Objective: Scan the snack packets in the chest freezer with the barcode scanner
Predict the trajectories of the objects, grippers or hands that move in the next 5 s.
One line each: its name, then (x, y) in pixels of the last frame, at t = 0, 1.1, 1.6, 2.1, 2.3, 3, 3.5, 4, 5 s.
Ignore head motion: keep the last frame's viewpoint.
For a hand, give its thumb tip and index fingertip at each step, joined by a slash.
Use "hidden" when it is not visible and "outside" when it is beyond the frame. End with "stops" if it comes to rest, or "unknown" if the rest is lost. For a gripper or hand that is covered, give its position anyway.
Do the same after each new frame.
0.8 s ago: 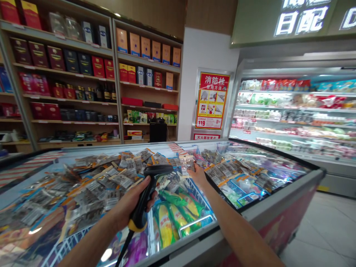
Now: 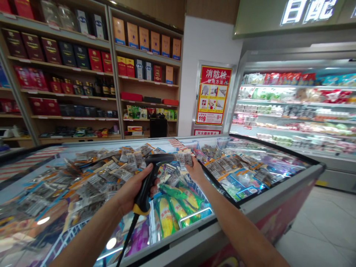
black and yellow barcode scanner: (150, 179) (141, 179) (140, 178) (140, 177) (141, 176) (150, 182) (151, 182) (155, 184) (137, 178)
clear snack packet with barcode label: (184, 158) (207, 161) (207, 161) (207, 161) hidden hidden hidden hidden hidden
blue-edged snack packet: hidden hidden hidden (171, 162) (182, 155) (189, 157) (188, 156) (190, 157) (208, 160)
left hand: (154, 165)/(159, 174) (146, 164)/(147, 176) (145, 163)/(147, 174) (144, 162)/(147, 174) (145, 163)/(147, 174) (154, 168)/(159, 176) (155, 168)/(161, 177) (160, 171)/(164, 179) (144, 165)/(145, 175)
right hand: (187, 165)/(186, 156) (177, 163)/(177, 159) unknown

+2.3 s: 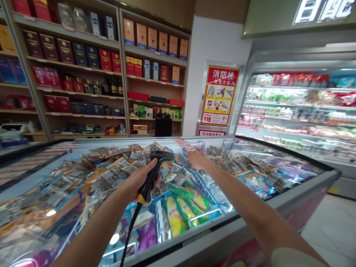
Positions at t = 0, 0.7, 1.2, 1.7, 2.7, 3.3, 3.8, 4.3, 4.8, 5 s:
black and yellow barcode scanner: (153, 174) (161, 179) (163, 179) (167, 181) (149, 175) (132, 180) (154, 189) (153, 186) (166, 170) (168, 175)
blue-edged snack packet: (189, 155) (196, 157) (195, 156) (198, 157) (216, 161) hidden hidden hidden hidden hidden
blue-edged snack packet: hidden hidden hidden hidden hidden hidden (192, 162) (195, 159) (200, 158) (202, 157)
left hand: (157, 160)/(159, 171) (165, 166)/(171, 174) (167, 166)/(172, 175) (172, 169)/(175, 178) (155, 163)/(156, 173) (138, 167)/(139, 177) (160, 173)/(163, 184) (157, 172)/(163, 181) (171, 161)/(172, 172) (174, 168)/(173, 179)
right hand: (190, 165)/(187, 163) (201, 159)/(201, 154) (196, 160)/(197, 154) (203, 159)/(201, 153) (216, 166)/(215, 162) (170, 186)/(163, 183) (196, 163)/(194, 159) (198, 163)/(196, 157) (203, 162)/(203, 154) (206, 161)/(206, 153)

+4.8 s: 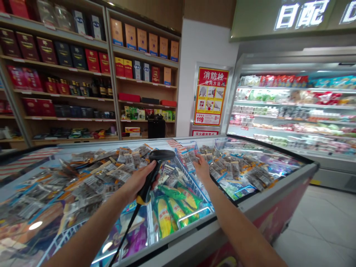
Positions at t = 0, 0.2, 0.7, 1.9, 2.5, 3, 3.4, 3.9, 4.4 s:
black and yellow barcode scanner: (152, 172) (153, 177) (151, 181) (131, 174) (138, 177) (144, 181) (144, 182) stops
orange-edged snack packet: hidden hidden hidden hidden (170, 156) (177, 164) (183, 172) (178, 177) (183, 158)
left hand: (156, 163)/(158, 174) (160, 169)/(159, 181) (158, 170)/(159, 180) (136, 161)/(137, 172) (142, 164)/(144, 176) (148, 168)/(150, 179) (150, 170)/(153, 179) (150, 169)/(151, 179) (151, 169)/(154, 179)
right hand: (193, 162)/(193, 154) (196, 161)/(196, 153) (194, 162)/(194, 154) (167, 155)/(166, 153) (172, 161)/(175, 157) unknown

